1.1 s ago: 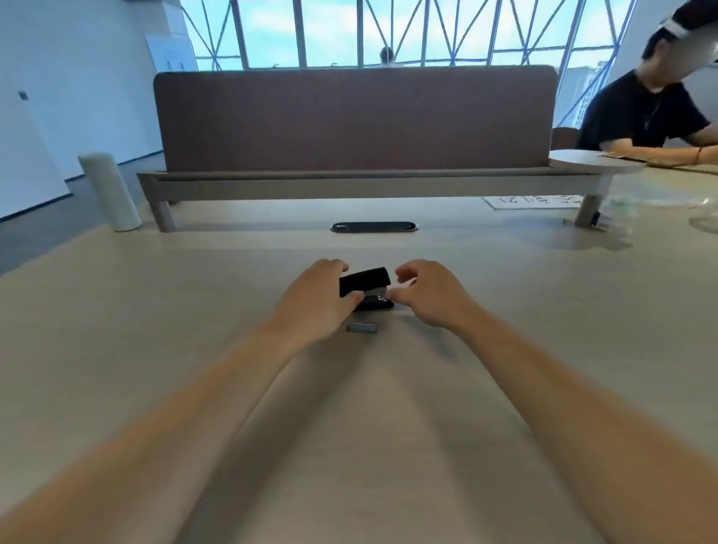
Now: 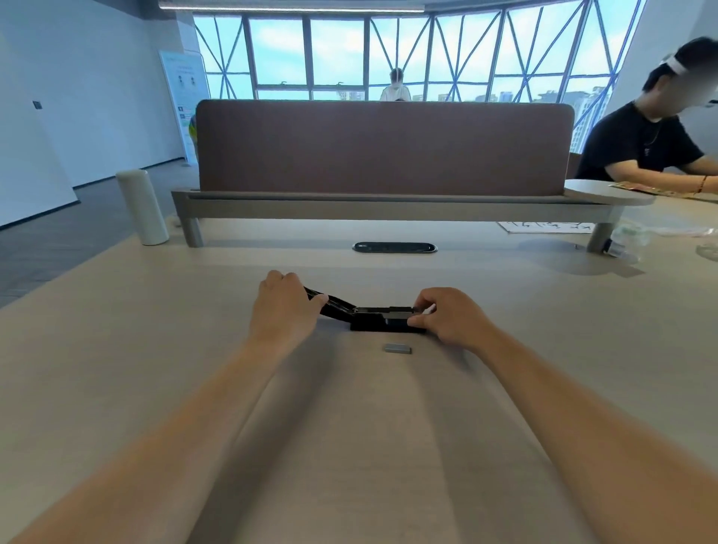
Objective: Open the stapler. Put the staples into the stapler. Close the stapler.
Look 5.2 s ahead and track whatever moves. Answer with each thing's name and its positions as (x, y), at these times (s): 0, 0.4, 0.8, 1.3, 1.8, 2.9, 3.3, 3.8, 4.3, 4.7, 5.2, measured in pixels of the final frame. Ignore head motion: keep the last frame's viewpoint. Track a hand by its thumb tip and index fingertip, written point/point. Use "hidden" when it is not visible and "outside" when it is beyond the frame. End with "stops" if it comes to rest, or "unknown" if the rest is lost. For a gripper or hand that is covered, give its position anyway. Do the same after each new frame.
black stapler: (372, 319) (375, 319) (384, 320) (382, 319) (386, 321) (388, 321) (389, 321) (376, 319) (388, 318) (410, 314) (407, 315)
silver strip of staples: (397, 349) (397, 349) (394, 348) (402, 300) (399, 308) (402, 311) (400, 310) (400, 311) (400, 311) hidden hidden
left hand: (321, 291)/(299, 295) (358, 297)/(353, 280) (377, 321)/(380, 310) (379, 293)/(381, 283) (380, 300)/(386, 290) (389, 309)/(396, 306) (389, 307)/(392, 304) (323, 288)/(315, 294) (384, 261)/(391, 242) (411, 303)/(414, 286) (403, 309)/(416, 300)
right hand: (408, 319)/(416, 317) (417, 315)/(430, 307) (402, 351)/(403, 349) (407, 299)/(409, 299) (405, 304)/(407, 305) (414, 310)/(410, 307) (414, 311)/(410, 311) (413, 319)/(415, 313) (413, 318)/(415, 313) (411, 320)/(420, 319) (411, 320)/(419, 319)

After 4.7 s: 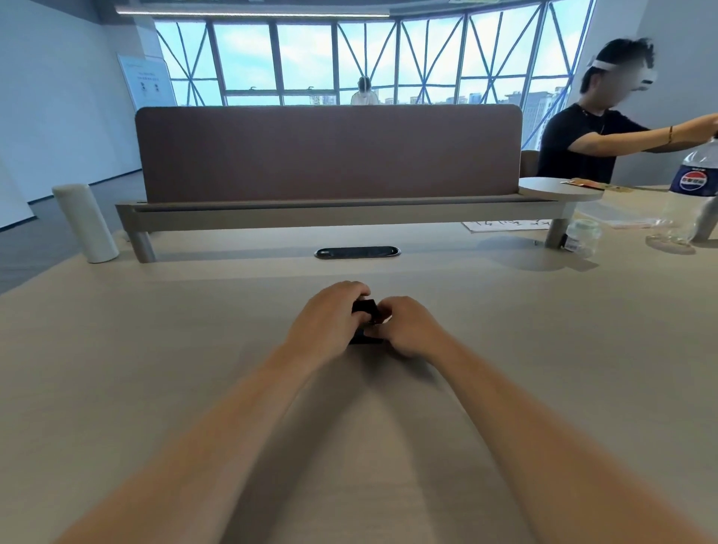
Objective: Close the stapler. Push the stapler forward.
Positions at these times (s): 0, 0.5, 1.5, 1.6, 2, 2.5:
black stapler: (365, 322) (362, 323) (242, 322) (214, 313) (159, 280) (162, 276)
left hand: (364, 311)/(368, 293) (357, 317)/(370, 307) (220, 333)/(217, 325) (189, 322)/(189, 311) (129, 287)/(135, 279) (138, 286)/(142, 285)
right hand: (366, 328)/(377, 326) (366, 328)/(376, 326) (272, 323)/(283, 324) (244, 313)/(254, 313) (183, 281)/(193, 284) (185, 278)/(193, 282)

